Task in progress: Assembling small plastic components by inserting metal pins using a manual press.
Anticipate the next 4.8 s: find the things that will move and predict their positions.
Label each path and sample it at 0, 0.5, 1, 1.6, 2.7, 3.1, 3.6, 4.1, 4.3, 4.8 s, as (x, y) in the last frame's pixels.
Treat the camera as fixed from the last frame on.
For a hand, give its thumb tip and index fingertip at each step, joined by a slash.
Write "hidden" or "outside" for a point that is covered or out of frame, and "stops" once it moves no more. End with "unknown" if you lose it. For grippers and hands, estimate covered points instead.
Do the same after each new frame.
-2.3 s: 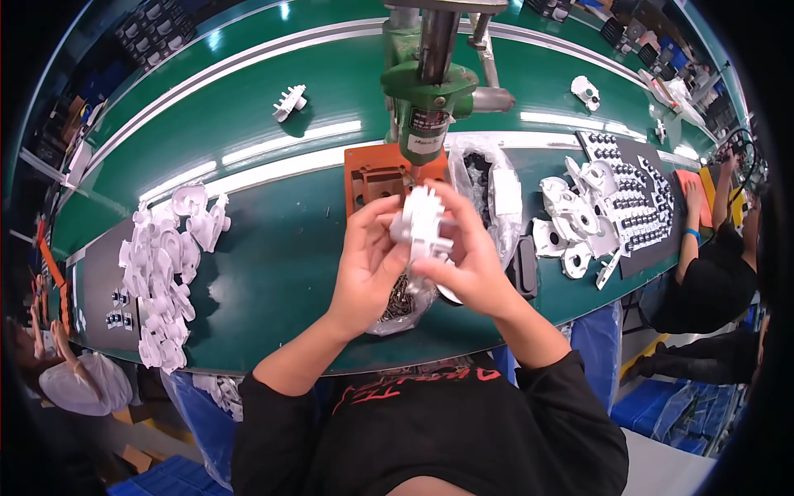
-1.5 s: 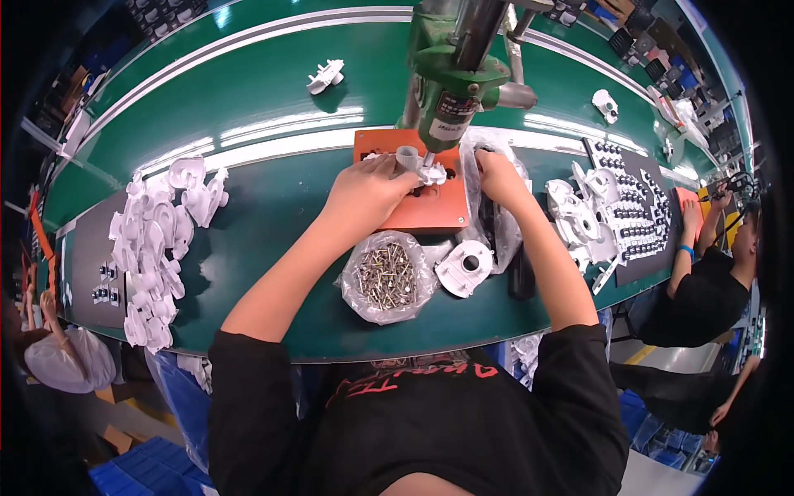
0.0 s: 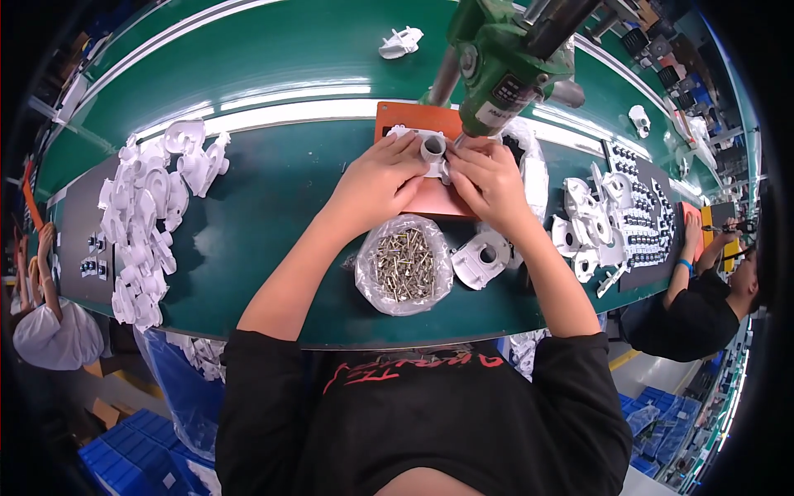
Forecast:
metal pin: hidden hidden hidden hidden (459, 184) (452, 148) stops
right hand: (455, 173)/(453, 159) (422, 265)/(416, 255) (424, 272)/(418, 261) (421, 263)/(421, 254) (465, 184)/(462, 179) (458, 149)/(457, 143) (460, 154)/(458, 144) (463, 188)/(455, 157) (478, 189)/(475, 152) outside

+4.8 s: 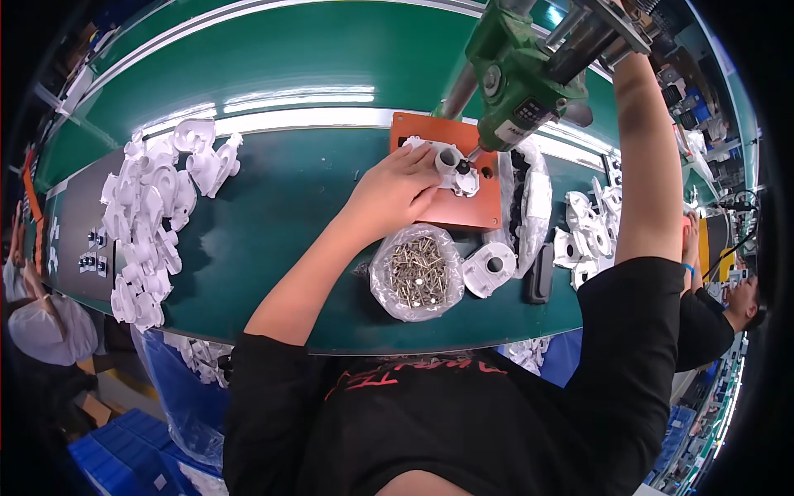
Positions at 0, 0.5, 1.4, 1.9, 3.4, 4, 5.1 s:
white plastic assembly: (449, 167) (411, 163) (471, 153) (477, 77) stops
white plastic housing with tube: (227, 156) (227, 156) (227, 156) (227, 156) (227, 156) (227, 156) (447, 227)
white plastic plate with prongs: hidden hidden hidden (573, 201) (471, 209) (506, 193) (497, 289)
press lever: (600, 68) (596, 71) (585, 77) stops
left hand: (427, 188)/(428, 178) (453, 200)/(458, 189) (412, 150)/(392, 137) (270, 130)/(249, 110) (437, 320)/(425, 242) (471, 279)/(479, 255) (443, 227)/(480, 224)

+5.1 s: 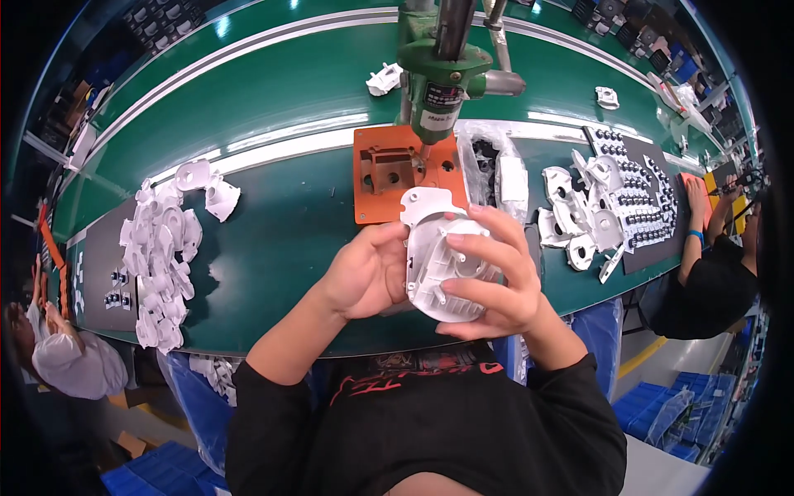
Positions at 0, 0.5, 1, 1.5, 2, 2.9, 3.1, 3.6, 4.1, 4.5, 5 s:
white plastic housing with tube: (424, 223) (422, 233) (427, 228) (431, 228) (435, 222) (393, 175) (406, 162) (418, 168) (424, 176) (432, 174) (428, 170)
white plastic plate with prongs: (449, 268) (433, 266) (449, 253) (449, 254) (450, 247) (393, 183) (418, 172) (426, 175) (424, 180) (419, 181) (414, 181)
small black plastic piece: hidden hidden hidden hidden hidden hidden hidden (484, 153) (433, 164) (428, 165) (425, 166)
left hand: (395, 219)/(438, 212) (401, 233)/(429, 225) (416, 229)/(438, 225) (423, 228)/(444, 229) (419, 222)/(426, 217) (378, 202)/(375, 188) (385, 188)/(392, 173) (395, 187)/(398, 174) (403, 198)/(402, 181) stops
right hand: (438, 328)/(451, 278) (427, 319)/(421, 280) (443, 315)/(444, 263) (447, 305)/(445, 253) (434, 286)/(439, 244) (496, 189)/(501, 165) (486, 188)/(485, 170) (491, 165)/(486, 150) (435, 163)/(432, 154) (432, 175)/(427, 166) (428, 189)/(426, 174)

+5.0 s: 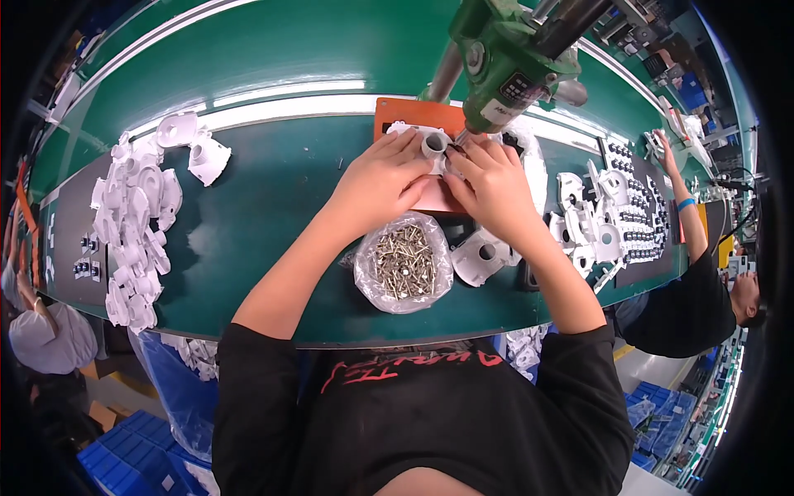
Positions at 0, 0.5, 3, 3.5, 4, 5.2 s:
white plastic housing with tube: (433, 149) (438, 152) (432, 150) (459, 151) (394, 76) (325, 24)
white plastic plate with prongs: (440, 166) (453, 170) (448, 167) (474, 169) (388, 100) (322, 15)
white plastic housing with tube: (208, 160) (208, 160) (208, 160) (208, 160) (208, 160) (439, 251)
press lever: hidden hidden (580, 42) (656, 180) hidden (603, 55)
metal pin: hidden (394, 255) (445, 148) hidden hidden hidden
left hand: (423, 181)/(424, 164) (423, 179)/(428, 161) (419, 179)/(418, 164) (429, 176)/(420, 141) (388, 100)/(375, 75) (486, 220)/(474, 180)
right hand: (454, 178)/(454, 162) (404, 262)/(400, 250) unknown

